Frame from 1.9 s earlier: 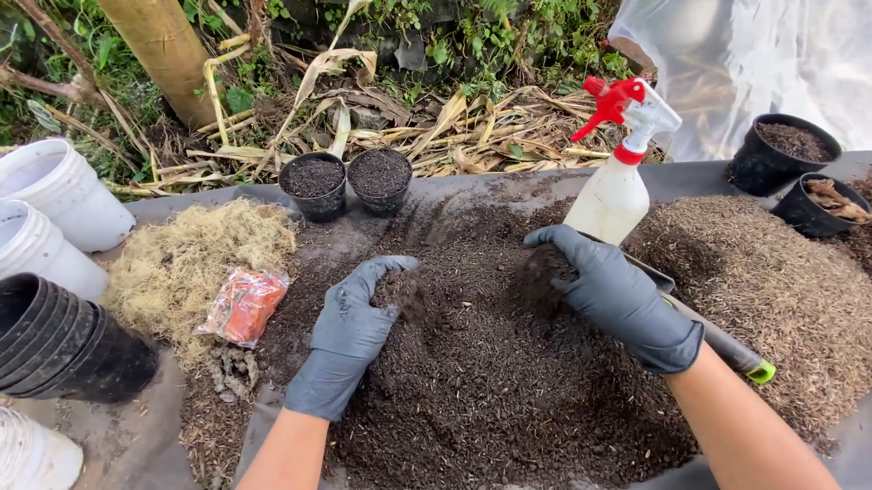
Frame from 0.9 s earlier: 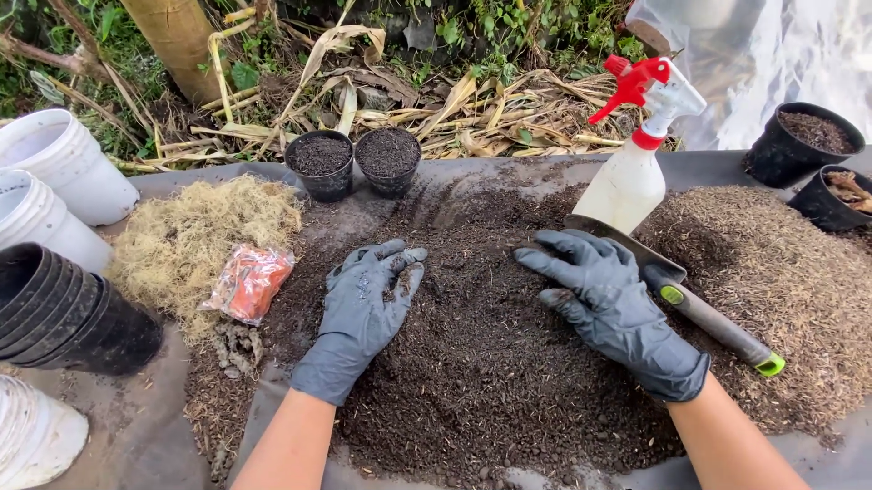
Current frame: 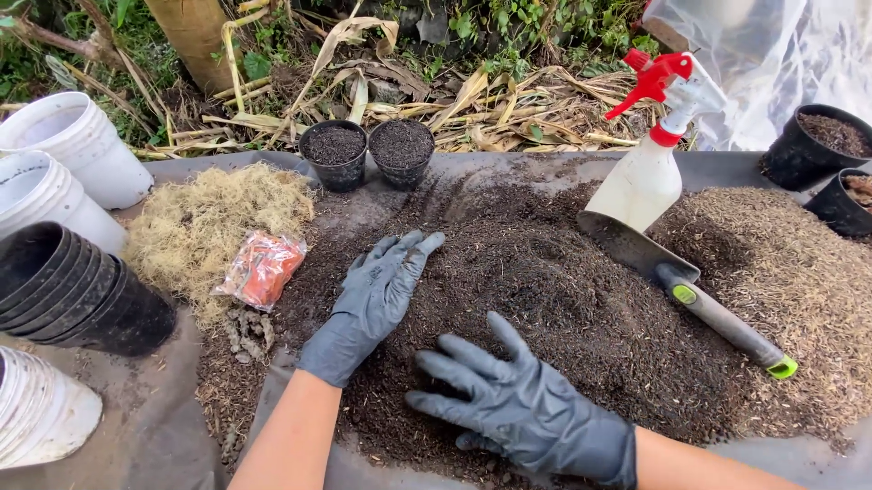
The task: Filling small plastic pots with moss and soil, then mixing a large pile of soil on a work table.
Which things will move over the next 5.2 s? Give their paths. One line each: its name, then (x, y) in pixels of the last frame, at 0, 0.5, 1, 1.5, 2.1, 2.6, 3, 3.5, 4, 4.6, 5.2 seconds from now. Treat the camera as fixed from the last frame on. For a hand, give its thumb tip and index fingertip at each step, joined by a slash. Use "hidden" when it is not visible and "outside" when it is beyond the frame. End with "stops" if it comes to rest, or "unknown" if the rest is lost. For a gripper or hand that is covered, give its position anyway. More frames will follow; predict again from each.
left hand: (415, 267)/(435, 238) (402, 243)/(441, 245) (404, 256)/(434, 240) (393, 238)/(424, 241) (397, 238)/(407, 245) (477, 316)/(459, 226) (428, 271)/(447, 232) (428, 256)/(438, 238) (463, 286)/(450, 243) (441, 267)/(430, 238) (436, 267)/(417, 233)
right hand: (459, 446)/(412, 394) (477, 320)/(454, 276) (473, 483)/(446, 476) (430, 337)/(410, 324) (380, 313)/(372, 305) (533, 289)/(541, 239) (548, 249)/(538, 231) (461, 307)/(447, 269) (578, 270)/(571, 238) (589, 258)/(574, 243) (577, 266)/(558, 241)

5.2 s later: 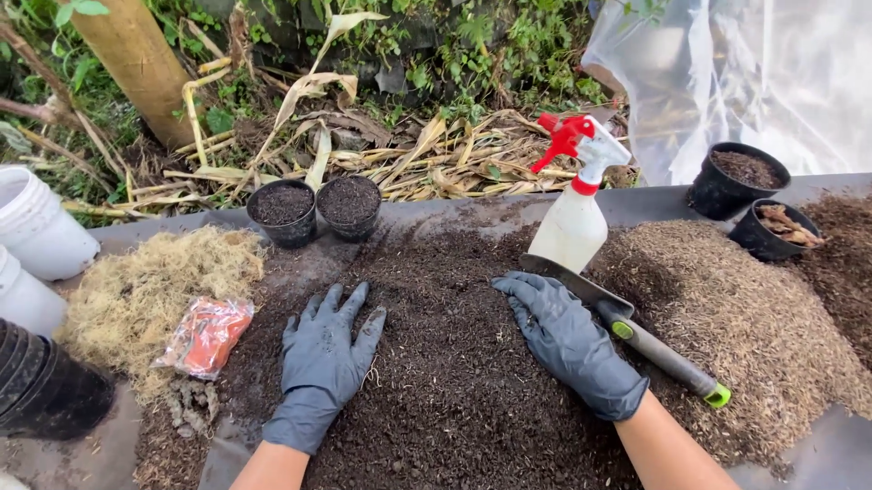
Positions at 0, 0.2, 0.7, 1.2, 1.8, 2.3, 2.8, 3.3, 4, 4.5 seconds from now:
left hand: (381, 318)/(365, 285) (380, 320)/(364, 286) (380, 319)/(364, 288) (379, 318)/(366, 290) (378, 321)/(360, 288) (366, 336)/(359, 291) (365, 332)/(358, 293) (369, 327)/(362, 291) (370, 330)/(353, 283) (369, 327)/(346, 284)

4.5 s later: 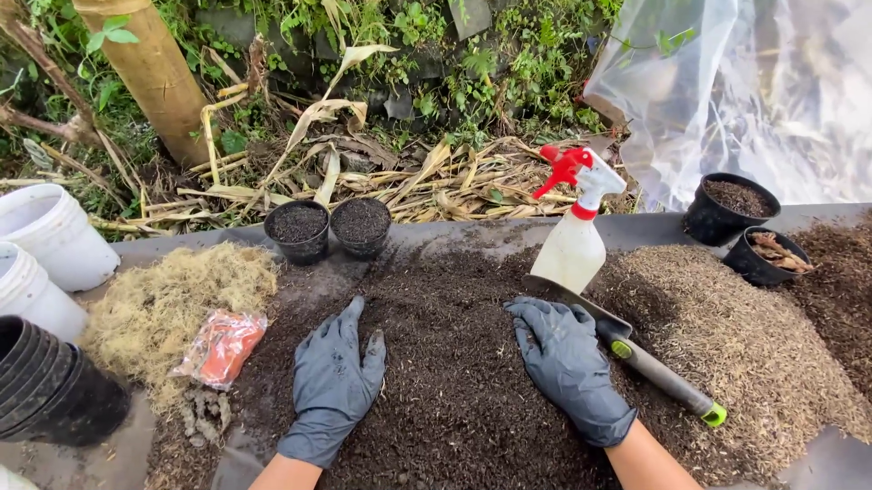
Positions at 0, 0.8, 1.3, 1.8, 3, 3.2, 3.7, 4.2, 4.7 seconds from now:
left hand: (379, 338)/(357, 295) (410, 345)/(413, 316) (382, 344)/(373, 314) (426, 381)/(383, 317) (353, 334)/(366, 313) (334, 324)/(353, 322) (392, 351)/(357, 297) (408, 286)/(414, 297) (385, 305)/(364, 280)
right hand: (521, 326)/(508, 308) (444, 349)/(414, 336) (510, 341)/(466, 360) (477, 435)/(444, 407) (430, 443)/(399, 393) outside/(386, 451) (488, 319)/(481, 283) (506, 332)/(496, 295) (503, 331)/(494, 295)

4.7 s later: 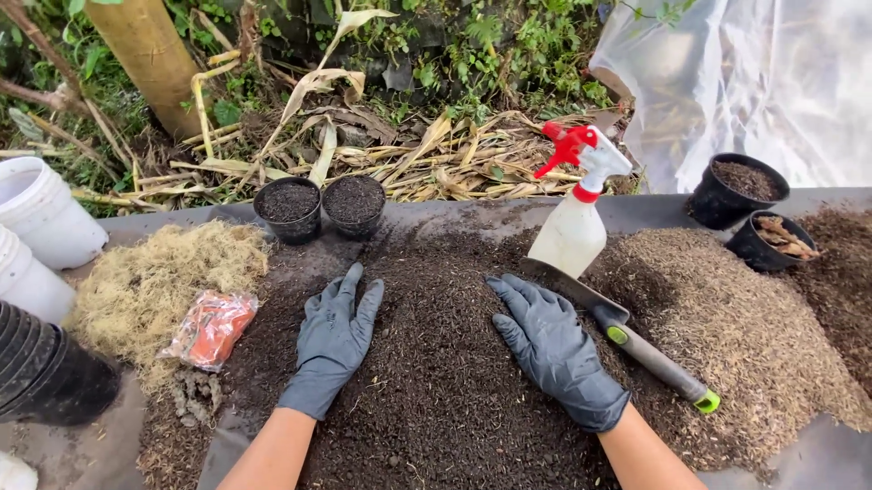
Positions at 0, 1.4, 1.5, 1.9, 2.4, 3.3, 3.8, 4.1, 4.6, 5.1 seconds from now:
garden trowel with grey and green handle: (613, 328) (613, 328) (613, 328) (613, 328) (613, 328) (613, 328) (613, 328) (613, 328) (610, 324) (592, 299)
left hand: (376, 289)/(356, 262) (454, 322)/(454, 280) (452, 326)/(463, 278) (444, 345)/(398, 277) (455, 367)/(402, 283) (403, 311)/(408, 292) (370, 312)/(353, 275) (372, 314)/(363, 285) stops
right hand: (496, 318)/(489, 280) (497, 323)/(496, 284) (503, 326)/(499, 284) (470, 342)/(464, 284) (483, 300)/(446, 264) (483, 297)/(469, 274) (510, 278)/(531, 263) (453, 318)/(468, 273) (593, 316)/(628, 311) (589, 314)/(606, 306)

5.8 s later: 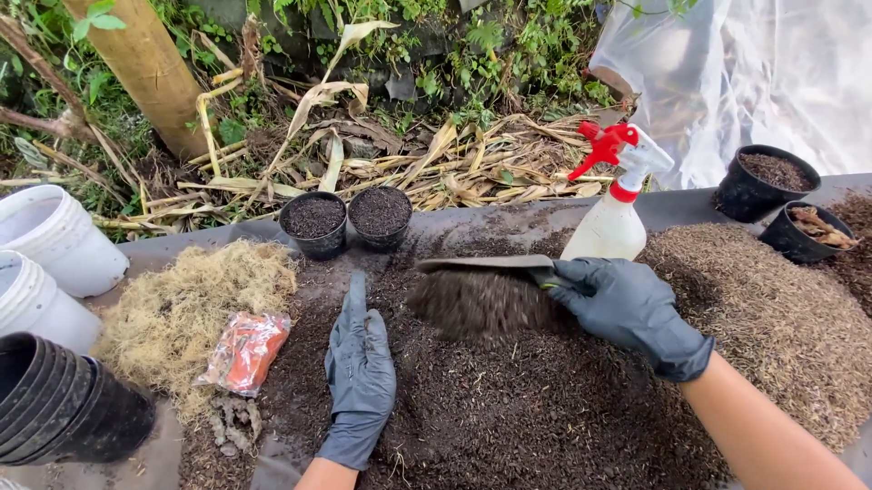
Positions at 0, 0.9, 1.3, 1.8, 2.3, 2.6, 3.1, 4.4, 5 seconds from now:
garden trowel with grey and green handle: (548, 274) (557, 277) (614, 340) (542, 387) (623, 412) outside (562, 404) (688, 471) (688, 385)
left hand: (374, 318)/(359, 275) (400, 322)/(395, 286) (417, 340)/(398, 297) (380, 341)/(393, 304) (375, 323)/(391, 302) (377, 322)/(397, 306) (359, 314)/(393, 305) (387, 319)/(390, 311) (384, 318)/(382, 309)
right hand: (552, 288)/(548, 266) (576, 291)/(564, 274) (621, 359)/(619, 333) (549, 399)/(545, 386) (625, 426)/(623, 403) outside/(602, 466) (567, 426)/(562, 392) (726, 470)/(674, 441) (669, 406)/(680, 390)

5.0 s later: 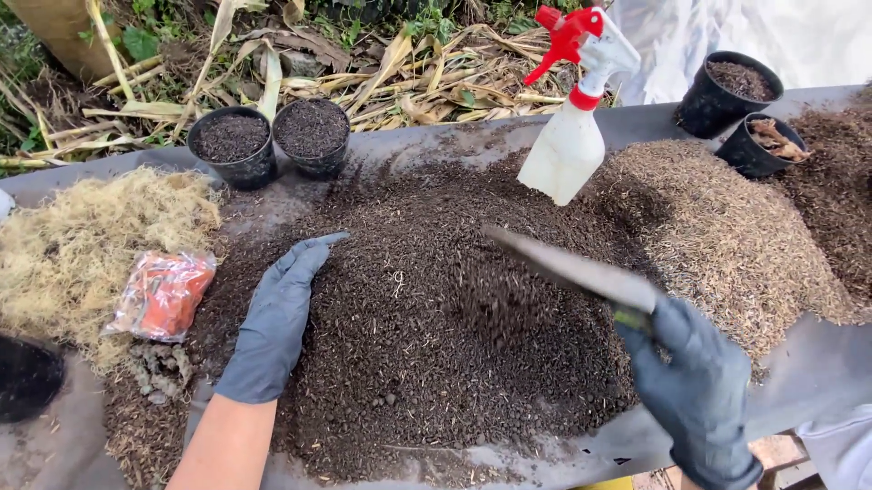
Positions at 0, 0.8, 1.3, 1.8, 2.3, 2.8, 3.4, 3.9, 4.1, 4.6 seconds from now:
garden trowel with grey and green handle: (636, 302) (729, 310) (660, 308) (614, 236) (658, 274) stops
left hand: (324, 251)/(322, 241) (333, 255)/(332, 239) (336, 257)/(329, 243) (336, 257)/(341, 236) (357, 265)/(337, 223) (442, 310)/(380, 192) (372, 229)/(359, 153) (422, 330)/(412, 221) (408, 261)/(413, 219) (328, 221)/(312, 196)
right hand: (616, 324)/(628, 307) (717, 321)/(736, 333) (651, 318)/(654, 312) (616, 260)/(614, 215) (653, 271)/(698, 220) (467, 297)/(461, 193) (440, 234)/(452, 153) (437, 310)/(398, 226) (471, 256)/(418, 216) (486, 175)/(498, 189)

